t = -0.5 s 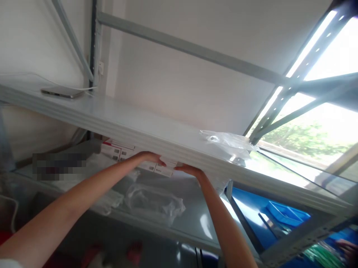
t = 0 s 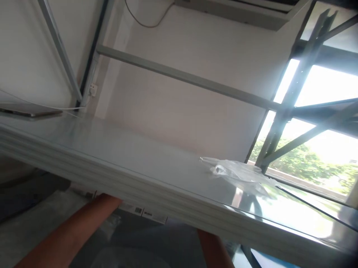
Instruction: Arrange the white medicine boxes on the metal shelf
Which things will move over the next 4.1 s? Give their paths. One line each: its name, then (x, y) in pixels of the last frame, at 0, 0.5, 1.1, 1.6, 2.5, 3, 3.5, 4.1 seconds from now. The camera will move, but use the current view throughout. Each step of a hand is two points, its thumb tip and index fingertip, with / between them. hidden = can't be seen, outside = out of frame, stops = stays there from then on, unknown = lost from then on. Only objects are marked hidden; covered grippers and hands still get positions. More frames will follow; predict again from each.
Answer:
clear plastic bag: (123, 259) (123, 259) (123, 259) (123, 259) outside outside outside outside
stack of white and blue medicine boxes: (157, 223) (152, 246) outside (141, 246) (142, 267) outside (146, 259) (143, 263)

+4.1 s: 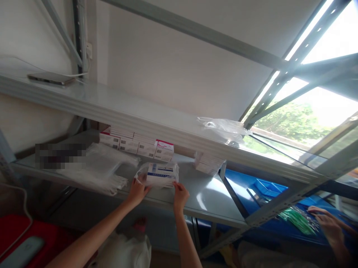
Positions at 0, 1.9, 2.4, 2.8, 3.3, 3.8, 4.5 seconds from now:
left hand: (149, 186)/(150, 176) (171, 166)/(177, 168) (165, 164)/(165, 162) (163, 158)/(164, 159) (161, 169)/(161, 170) (160, 165)/(164, 166) (152, 165)/(151, 167)

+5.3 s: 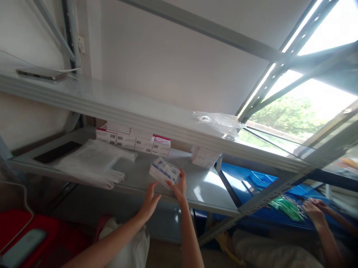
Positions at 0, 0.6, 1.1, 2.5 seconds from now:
clear plastic bag: (164, 172) (216, 179) hidden (205, 168)
stack of white and blue medicine boxes: (164, 173) (216, 181) hidden (205, 169)
left hand: (157, 196)/(157, 184) (155, 185)/(159, 174) (156, 186)/(160, 176) (155, 188)/(159, 181)
right hand: (169, 181)/(180, 170) (208, 177)/(220, 180) unknown

